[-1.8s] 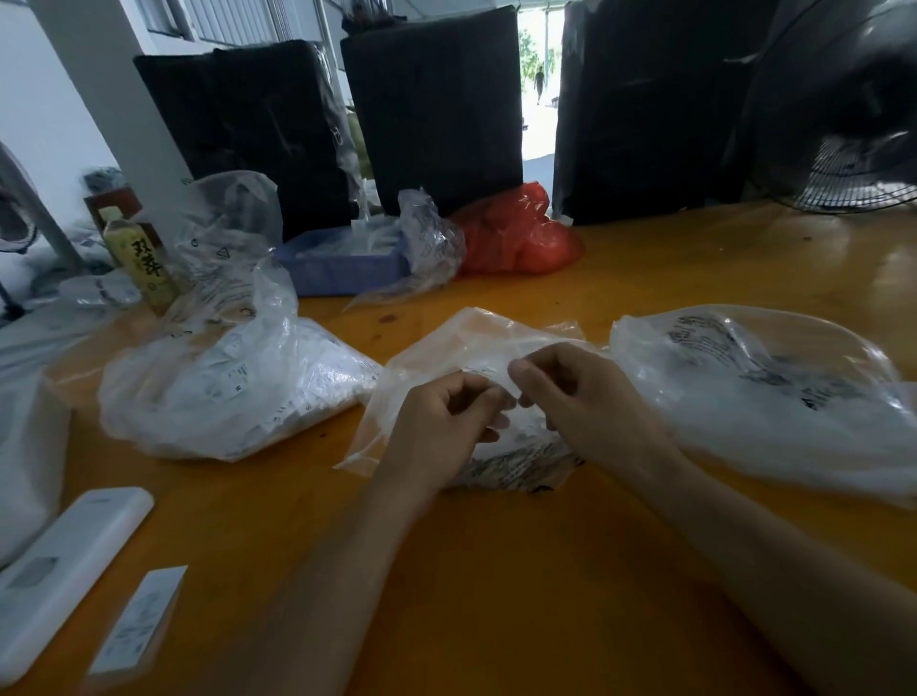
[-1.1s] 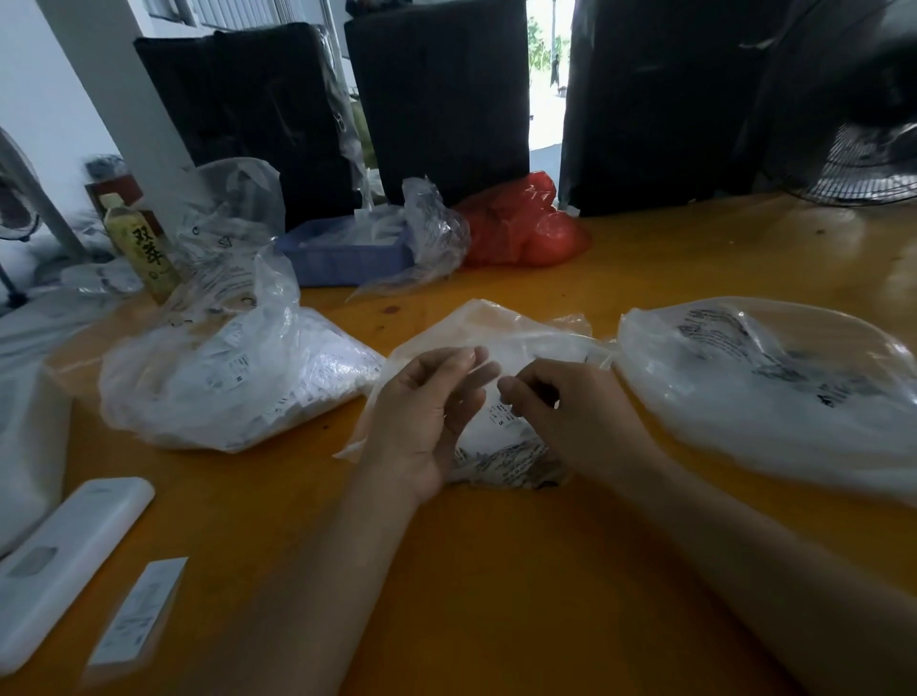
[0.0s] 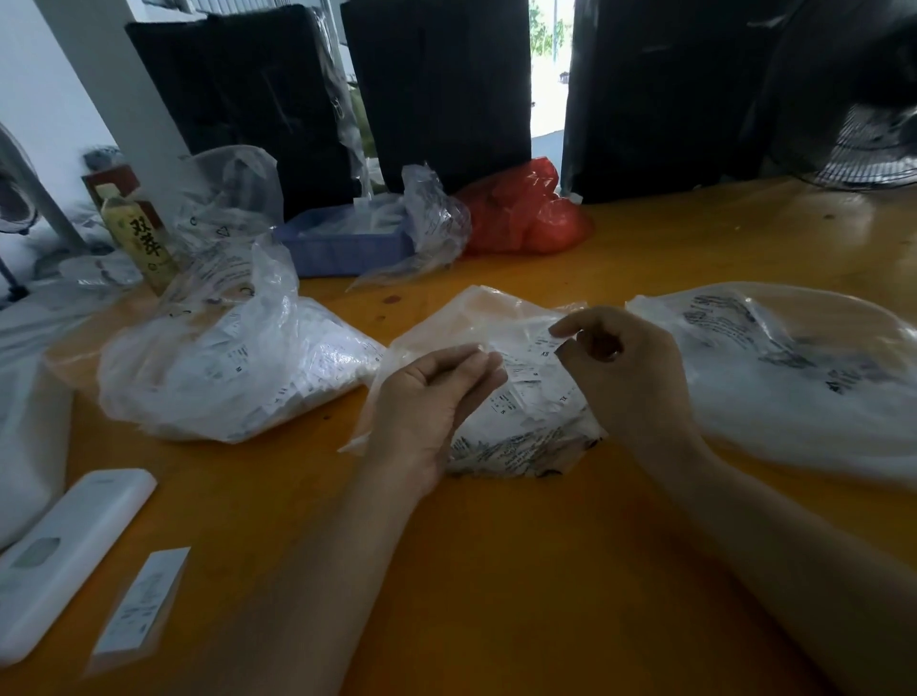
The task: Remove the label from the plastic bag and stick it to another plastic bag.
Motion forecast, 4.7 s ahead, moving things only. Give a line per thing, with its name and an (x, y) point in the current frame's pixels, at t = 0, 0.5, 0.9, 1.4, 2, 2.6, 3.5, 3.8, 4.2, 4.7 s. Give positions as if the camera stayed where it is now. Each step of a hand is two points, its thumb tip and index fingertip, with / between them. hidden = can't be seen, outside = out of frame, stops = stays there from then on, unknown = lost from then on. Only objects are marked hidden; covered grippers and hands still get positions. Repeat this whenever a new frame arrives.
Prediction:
small clear plastic sleeve: (490, 364) (495, 371) (506, 372) (513, 374) (510, 368) (510, 375) (269, 259) hidden hidden hidden
white printed label: (556, 344) (557, 326) (546, 327) (536, 337) (533, 340) (515, 370) (269, 259) hidden hidden hidden
left hand: (485, 357)/(482, 348) (501, 371)/(491, 360) (503, 357)/(505, 352) (514, 371)/(515, 361) (516, 371)/(511, 355) (510, 363)/(504, 353) (254, 280)/(231, 247) (230, 356)/(229, 339) (216, 332)/(221, 316) (344, 307)/(335, 293)
right hand: (560, 342)/(554, 332) (560, 328)/(576, 295) (549, 327)/(552, 323) (544, 335)/(544, 332) (545, 336)/(548, 331) (536, 353)/(532, 325) (697, 321)/(687, 330) (712, 364)/(708, 368) (724, 364)/(715, 372) (658, 290)/(663, 296)

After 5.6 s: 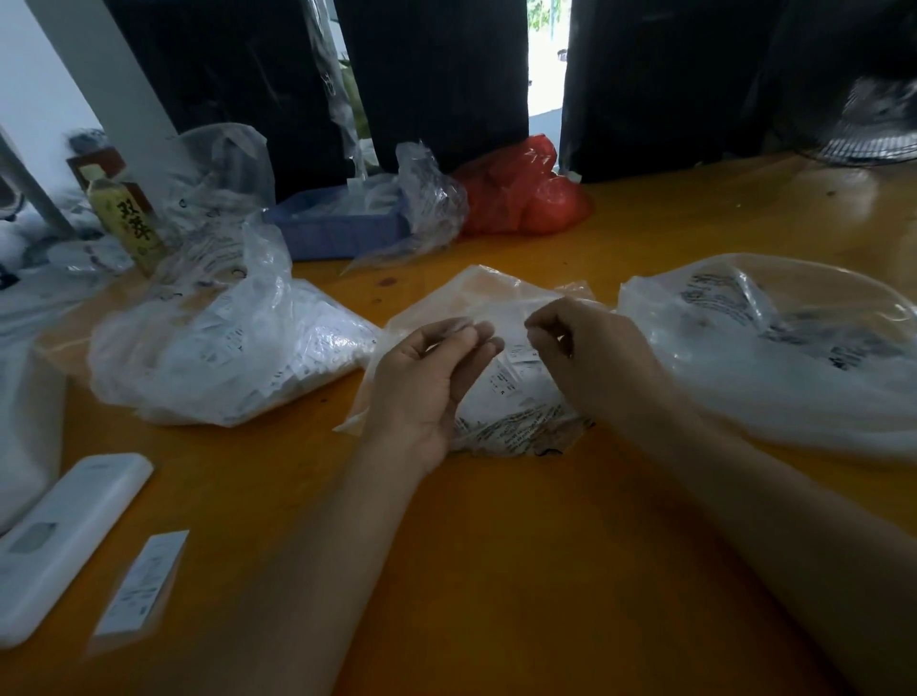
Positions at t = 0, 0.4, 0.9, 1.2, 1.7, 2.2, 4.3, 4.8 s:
small clear plastic sleeve: (481, 342) (485, 347) (482, 346) (485, 344) (487, 347) (490, 343) (496, 322) hidden
white printed label: hidden hidden (578, 321) (551, 315) (564, 317) (551, 330) (496, 321) hidden
left hand: (477, 335)/(475, 325) (475, 328)/(489, 334) (472, 340)/(473, 331) (478, 336)/(479, 332) (485, 348)/(474, 334) (485, 343)/(479, 331) (467, 330)/(457, 307) unknown
right hand: (533, 325)/(526, 318) (525, 354)/(525, 351) (547, 312)/(558, 316) (557, 307)/(559, 315) (559, 312)/(542, 312) (541, 324)/(541, 317) (557, 307)/(564, 295) unknown

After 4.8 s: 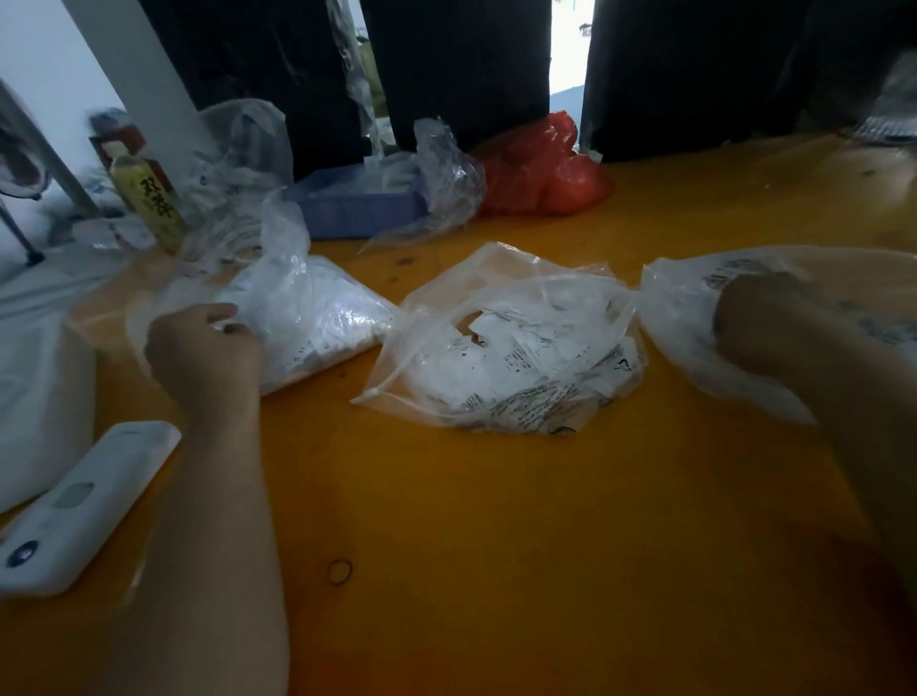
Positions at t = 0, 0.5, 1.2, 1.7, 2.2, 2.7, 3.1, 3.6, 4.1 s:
small clear plastic sleeve: hidden (624, 272) (529, 326) (490, 321) (493, 322) (500, 323) (502, 321) (498, 318) (514, 320)
white printed label: hidden hidden hidden hidden hidden hidden hidden (552, 300) (585, 290)

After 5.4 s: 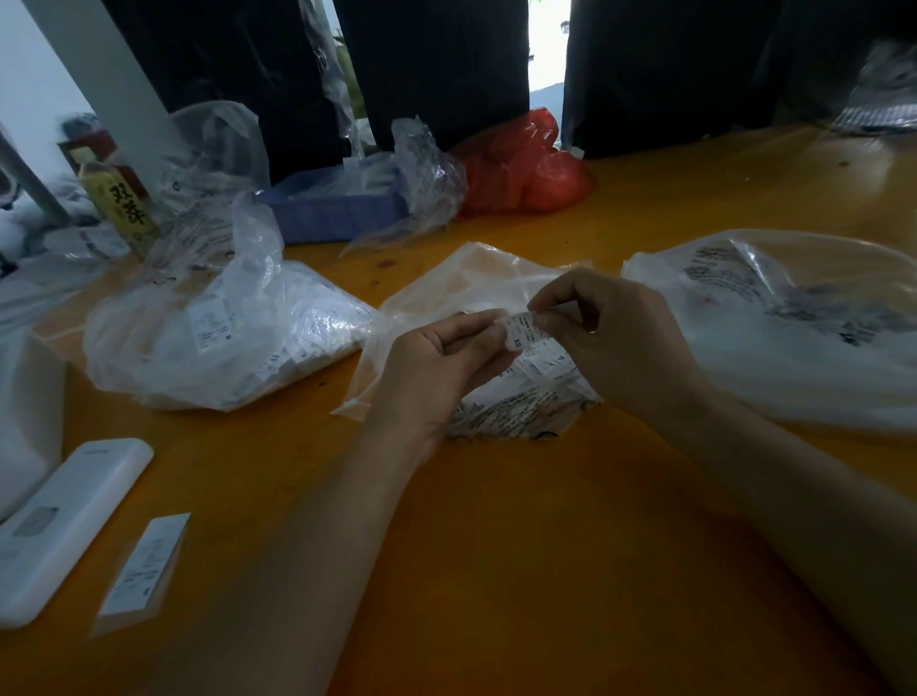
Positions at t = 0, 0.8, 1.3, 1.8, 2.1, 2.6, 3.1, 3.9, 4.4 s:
small clear plastic sleeve: (504, 334) (493, 343) (192, 239) hidden hidden hidden hidden hidden hidden
white printed label: (526, 329) (493, 343) (192, 237) hidden hidden hidden hidden hidden hidden
small clear plastic sleeve: hidden hidden hidden hidden hidden (524, 322) (503, 325) (472, 324) (477, 326)
left hand: (505, 331)/(506, 312) (495, 320)/(496, 308) (171, 264)/(169, 225) (210, 296)/(218, 288) unknown
right hand: (540, 310)/(532, 303) (517, 328)/(513, 312) (710, 291)/(699, 302) (732, 328)/(722, 335) unknown

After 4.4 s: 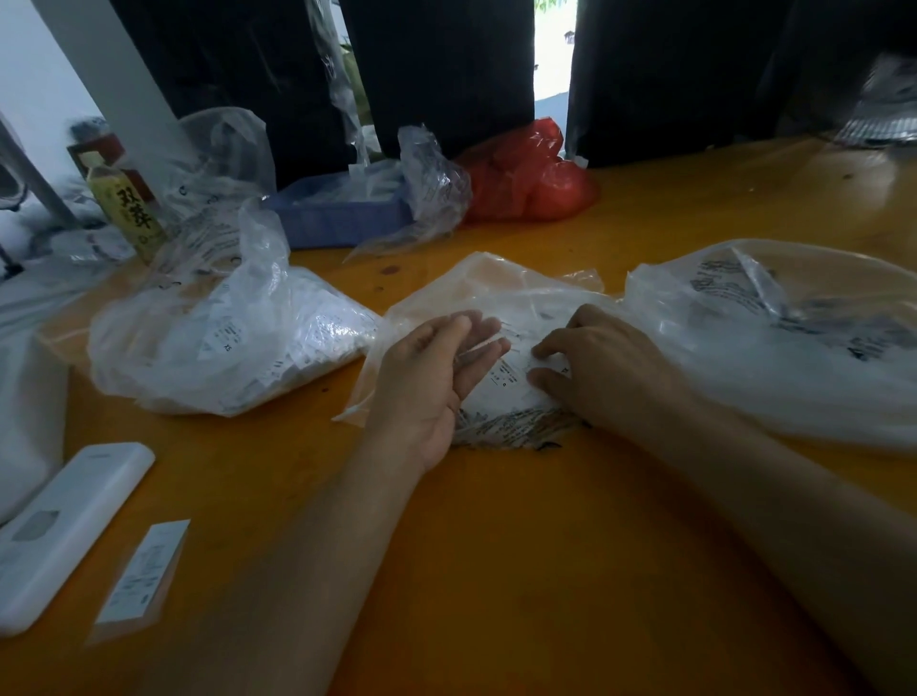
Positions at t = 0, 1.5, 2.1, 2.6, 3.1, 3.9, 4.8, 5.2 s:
small clear plastic sleeve: (481, 334) (495, 333) (502, 334) (493, 335) (498, 333) (504, 337) (505, 344) (506, 347)
white printed label: hidden (547, 306) (538, 315) (537, 317) (541, 309) (532, 311) (528, 337) (526, 343)
left hand: (466, 321)/(481, 321) (489, 326)/(493, 320) (497, 329)/(498, 319) (484, 322)/(489, 316) (497, 324)/(490, 316) (495, 322)/(503, 325) (501, 328)/(503, 322) (501, 327)/(502, 324)
right hand: (525, 370)/(531, 341) (562, 296)/(557, 286) (561, 304)/(548, 298) (558, 303)/(546, 298) (564, 296)/(554, 294) (555, 299)/(545, 294) (546, 318)/(531, 313) (546, 323)/(534, 317)

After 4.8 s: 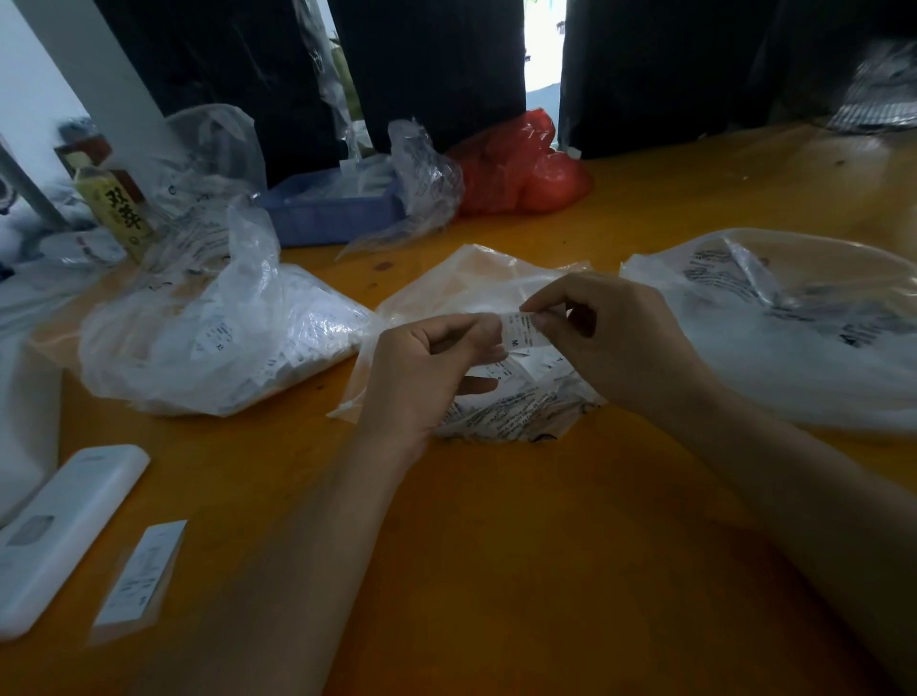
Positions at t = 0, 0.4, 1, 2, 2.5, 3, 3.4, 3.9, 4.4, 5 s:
white printed label: (521, 330) (519, 336) (497, 338) hidden hidden hidden hidden hidden hidden hidden
small clear plastic sleeve: hidden hidden hidden hidden hidden hidden (523, 321) (504, 332) (462, 310) (464, 327)

